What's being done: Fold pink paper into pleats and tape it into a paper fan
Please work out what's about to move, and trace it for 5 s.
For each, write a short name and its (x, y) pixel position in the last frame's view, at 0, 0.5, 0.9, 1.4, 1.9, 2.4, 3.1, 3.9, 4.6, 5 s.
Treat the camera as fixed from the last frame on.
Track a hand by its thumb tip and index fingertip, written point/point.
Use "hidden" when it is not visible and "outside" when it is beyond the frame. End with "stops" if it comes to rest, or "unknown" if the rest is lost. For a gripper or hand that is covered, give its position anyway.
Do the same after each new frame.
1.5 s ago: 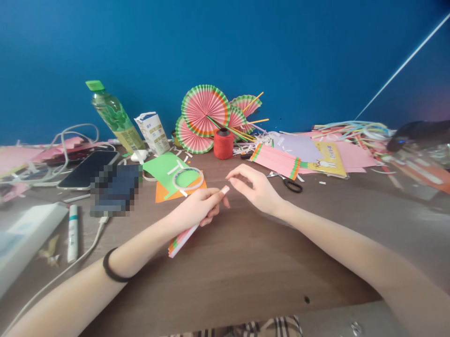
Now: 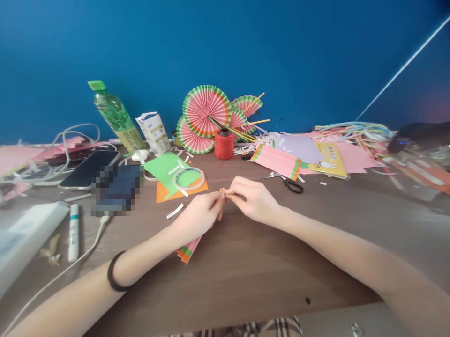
pink pleated paper with green and orange edges: (203, 225) (201, 226) (200, 225) (199, 220) (198, 220) (198, 219) (196, 218) (198, 219) (216, 189) (220, 195)
left hand: (226, 198)/(220, 216) (225, 199)/(218, 215) (227, 196)/(225, 208) (225, 189)/(226, 204) (225, 184)/(223, 205) (222, 186)/(224, 203) (217, 187)/(222, 201) (227, 191)/(228, 206) (225, 196)/(224, 199) (230, 201)/(229, 202)
right hand: (228, 194)/(228, 202) (229, 195)/(227, 202) (230, 192)/(227, 198) (252, 158)/(251, 161) (262, 159)/(260, 161) (233, 183)/(221, 179) (235, 189)/(216, 182) (226, 190)/(221, 188) (245, 163)/(241, 159) (231, 187)/(224, 191)

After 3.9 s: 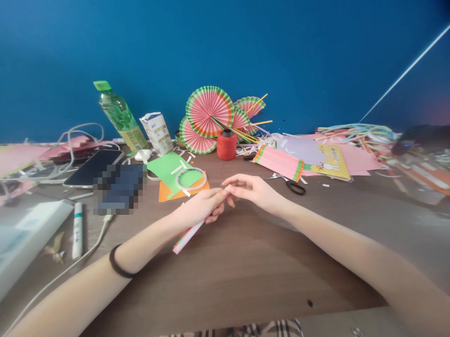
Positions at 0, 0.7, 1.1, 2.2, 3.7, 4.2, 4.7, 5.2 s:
pink pleated paper with green and orange edges: (201, 219) (219, 190) (222, 195) (218, 201) stops
left hand: (230, 191)/(231, 206) (228, 197)/(226, 199) (232, 202)/(232, 202) (231, 207)/(230, 215) (233, 207)/(230, 214) (234, 205)/(231, 215) (235, 201)/(232, 212) (234, 206)/(230, 217)
right hand: (228, 191)/(223, 188) (248, 163)/(243, 160) (233, 188)/(226, 192) (230, 195)/(225, 201) (230, 196)/(226, 200) (231, 196)/(227, 199) (232, 194)/(225, 197) (231, 198)/(224, 199)

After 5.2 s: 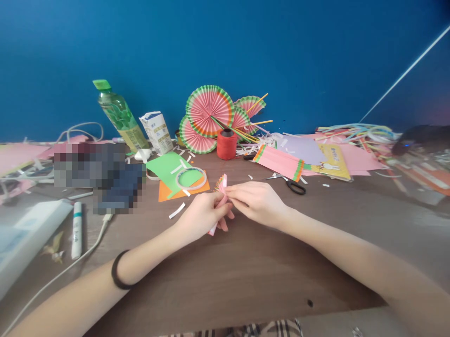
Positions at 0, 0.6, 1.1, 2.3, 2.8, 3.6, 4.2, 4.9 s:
pink pleated paper with green and orange edges: (220, 201) (220, 201) (223, 194) (215, 182) (218, 184) (221, 186) (222, 191) (223, 192)
left hand: (234, 206)/(230, 216) (235, 201)/(233, 212) (231, 198)/(234, 199) (224, 195)/(227, 187) (226, 195)/(231, 193) (229, 198)/(234, 195) (234, 202)/(236, 200) (234, 202)/(234, 203)
right hand: (231, 198)/(224, 199) (234, 195)/(228, 199) (241, 179)/(237, 181) (267, 159)/(256, 156) (230, 193)/(221, 191) (231, 193)/(222, 189) (230, 195)/(223, 192) (231, 197)/(229, 197)

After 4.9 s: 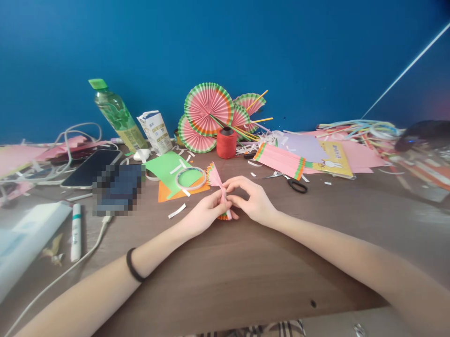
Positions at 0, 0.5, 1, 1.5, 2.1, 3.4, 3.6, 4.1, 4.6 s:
pink pleated paper with green and orange edges: (223, 192) (223, 192) (223, 192) (224, 193) (223, 193) (216, 182) stops
left hand: (235, 202)/(234, 203) (234, 203)/(233, 205) (235, 204)/(234, 206) (234, 205)/(236, 206) (234, 204)/(235, 206) (222, 188)/(224, 190) stops
right hand: (231, 197)/(230, 197) (231, 196)/(226, 193) (231, 197)/(227, 193) (231, 197)/(229, 195) (231, 198)/(229, 192) (259, 166)/(256, 165) (260, 169)/(248, 164) (237, 193)/(217, 186) (268, 156)/(272, 137)

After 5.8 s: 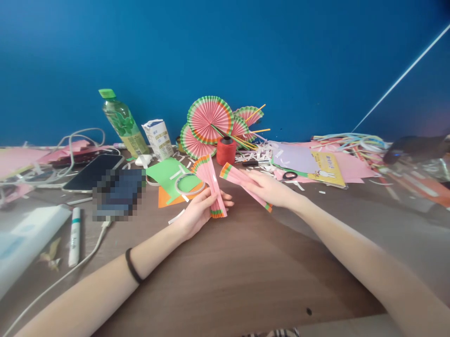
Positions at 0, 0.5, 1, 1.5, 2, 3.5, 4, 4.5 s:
pink pleated paper with green and orange edges: (214, 187) (214, 186) (213, 185) (215, 186) (215, 188) (222, 192) stops
pink pleated paper with green and orange edges: (247, 185) (240, 194) (238, 202) (240, 207) (245, 192) (246, 182) (245, 184) (244, 187)
left hand: (220, 194)/(224, 195) (219, 192)/(226, 187) (218, 192)/(225, 187) (221, 194)/(228, 189) (222, 195)/(226, 194) (226, 200)/(230, 203) stops
right hand: (243, 183)/(236, 175) (236, 189)/(229, 187) (234, 199)/(238, 197) (233, 206)/(239, 195) (237, 189)/(245, 184) (243, 180)/(251, 179) (242, 182)/(248, 181) (241, 184)/(245, 182)

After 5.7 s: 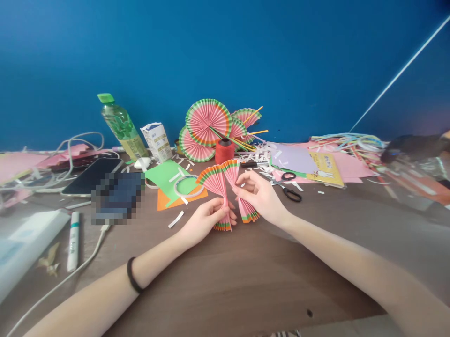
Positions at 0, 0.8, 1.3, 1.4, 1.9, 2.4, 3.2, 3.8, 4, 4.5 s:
pink pleated paper with green and orange edges: (238, 191) (233, 196) (231, 198) (231, 198) (231, 199) (231, 200) (227, 199) stops
left hand: (232, 208)/(233, 210) (234, 213)/(233, 211) (235, 212)/(234, 212) (235, 212)/(235, 211) (236, 213)/(233, 214) (236, 213)/(234, 214) (234, 211)/(238, 197) stops
right hand: (235, 189)/(239, 186) (230, 196)/(232, 191) (230, 199)/(228, 195) (230, 199)/(228, 196) (230, 200)/(228, 196) (230, 201)/(227, 196) (232, 206)/(221, 197) stops

